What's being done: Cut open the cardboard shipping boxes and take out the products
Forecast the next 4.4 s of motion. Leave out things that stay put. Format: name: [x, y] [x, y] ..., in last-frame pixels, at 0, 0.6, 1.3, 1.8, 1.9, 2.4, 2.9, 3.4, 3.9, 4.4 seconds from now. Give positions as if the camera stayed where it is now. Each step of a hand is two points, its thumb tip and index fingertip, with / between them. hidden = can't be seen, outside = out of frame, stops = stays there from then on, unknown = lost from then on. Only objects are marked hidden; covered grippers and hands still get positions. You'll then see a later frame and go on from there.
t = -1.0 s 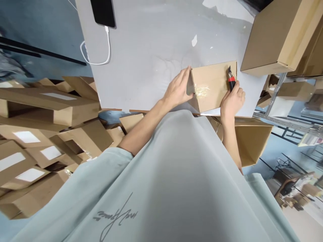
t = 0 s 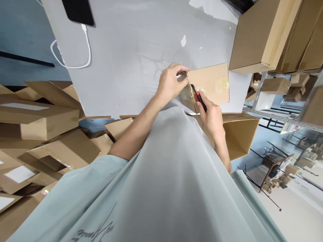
small taped cardboard box: [207, 86] [207, 86] [210, 93] [210, 91] [208, 89] [216, 89] [212, 89] [210, 90] [209, 90] [207, 90]
red and black utility knife: [199, 98] [201, 102] [241, 114] [242, 111] [242, 110] [297, 95] [320, 92] [317, 93] [303, 96] [297, 100]
left hand: [191, 78]/[189, 72] [191, 79]/[188, 71] [193, 83]/[190, 78] [194, 78]/[188, 75] [194, 77]/[188, 74] [211, 72]/[204, 66] [226, 89]/[222, 82] [226, 89]/[223, 83] [228, 88]/[222, 82] [228, 89]/[223, 85]
right hand: [199, 103]/[198, 89] [196, 105]/[196, 91] [203, 121]/[200, 109] unknown

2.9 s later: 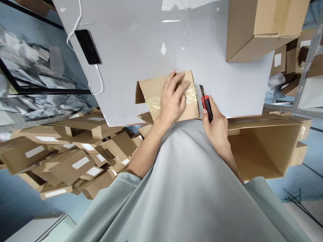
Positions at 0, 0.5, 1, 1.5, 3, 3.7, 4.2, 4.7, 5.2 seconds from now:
small taped cardboard box: [168, 96] [169, 96] [172, 95] [173, 92] [164, 100] [173, 95] [180, 91] [175, 87] [173, 90]
red and black utility knife: [206, 105] [201, 100] [199, 96] [197, 92] [210, 93] [200, 107] stops
left hand: [190, 91]/[189, 83] [190, 92]/[191, 83] [188, 91]/[190, 83] [188, 92]/[194, 86] [126, 106]/[121, 96] unknown
right hand: [205, 110]/[206, 95] [201, 107]/[201, 90] [195, 107]/[201, 91] [192, 104]/[200, 90] [210, 95]/[211, 92] unknown

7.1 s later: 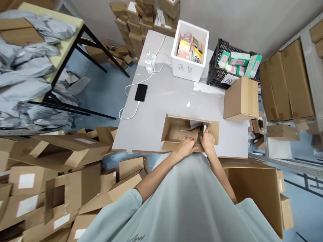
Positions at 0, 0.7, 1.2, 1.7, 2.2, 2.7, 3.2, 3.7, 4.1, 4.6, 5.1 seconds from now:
small taped cardboard box: [188, 133] [179, 136] [212, 155] stops
black crossword puzzle book: [202, 132] [197, 133] [197, 130] [195, 121] [218, 127] [217, 137] [221, 132] [223, 131] [212, 129] [218, 137] [209, 132]
left hand: [197, 148]/[196, 144] [191, 150]/[190, 148] [191, 140]/[194, 141] [193, 124]/[190, 122] [213, 147]/[214, 134] [207, 136]/[203, 131] [207, 138]/[213, 136] [207, 140]/[202, 130] [212, 139]/[204, 138] [195, 133]/[190, 123] [204, 141]/[201, 142]
right hand: [202, 136]/[205, 132] [202, 135]/[202, 135] [209, 142]/[210, 147] [210, 137]/[215, 130] [212, 135]/[212, 128] [223, 136]/[218, 129] [223, 138]/[214, 132] [227, 142]/[219, 136] [209, 142]/[223, 132] [226, 140]/[219, 137] [218, 137]/[218, 128]

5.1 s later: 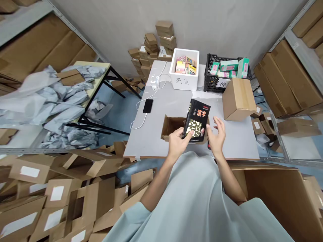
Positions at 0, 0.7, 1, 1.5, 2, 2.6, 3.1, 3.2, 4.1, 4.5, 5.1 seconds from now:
black crossword puzzle book: [196, 121] [209, 124] [208, 127] [206, 127] [203, 120] [200, 129] [197, 123] [200, 122] [201, 127] [203, 121] [198, 125]
left hand: [194, 131]/[193, 133] [188, 125]/[186, 120] [189, 125]/[188, 120] [195, 128]/[196, 131] [203, 135]/[205, 133] [193, 131]/[195, 132] [194, 129]/[194, 131] [197, 131]/[197, 133] [194, 128]/[194, 132] [198, 131]/[200, 128] [186, 125]/[185, 123]
right hand: [207, 125]/[209, 119] [212, 126]/[212, 125] [211, 127]/[210, 127] [209, 126]/[208, 125] [200, 132]/[199, 129] [213, 129]/[208, 131] [206, 133]/[205, 125] [205, 132]/[204, 123] [210, 126]/[208, 122] [194, 135]/[196, 127] [206, 127]/[203, 125]

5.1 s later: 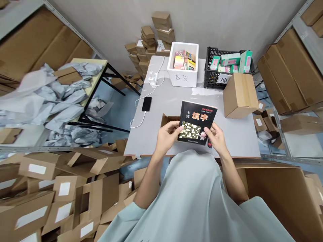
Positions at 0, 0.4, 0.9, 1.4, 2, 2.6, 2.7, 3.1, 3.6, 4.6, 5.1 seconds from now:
small taped cardboard box: [174, 122] [174, 122] [174, 122] [174, 122] [174, 122] [174, 122] [174, 122] [174, 122] [170, 130] outside outside
black crossword puzzle book: [197, 123] [197, 131] [195, 127] [195, 122] [194, 141] [216, 76] [223, 68] stops
left hand: [183, 126]/[182, 123] [178, 127]/[182, 125] [181, 129]/[183, 122] [178, 122]/[182, 124] [183, 141]/[182, 133] [209, 75]/[208, 64] [212, 67]/[210, 55] [157, 114]/[155, 114] [155, 135]/[161, 138] outside unknown
right hand: [204, 128]/[201, 125] [206, 130]/[202, 125] [209, 129]/[207, 123] [208, 126]/[205, 128] [202, 139]/[203, 128] [228, 75]/[228, 75] [229, 69]/[229, 70] [215, 128]/[214, 129] [203, 129]/[202, 131] [65, 212]/[82, 205] outside

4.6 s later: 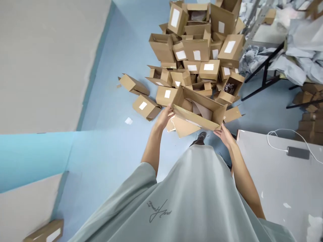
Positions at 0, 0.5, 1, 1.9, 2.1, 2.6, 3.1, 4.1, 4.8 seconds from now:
small taped cardboard box: [198, 111] [160, 90] [160, 90] hidden hidden hidden hidden hidden hidden
right hand: [220, 122]/[216, 124] [184, 99]/[183, 98] [234, 139]/[232, 138] outside outside outside outside/[132, 240] outside outside

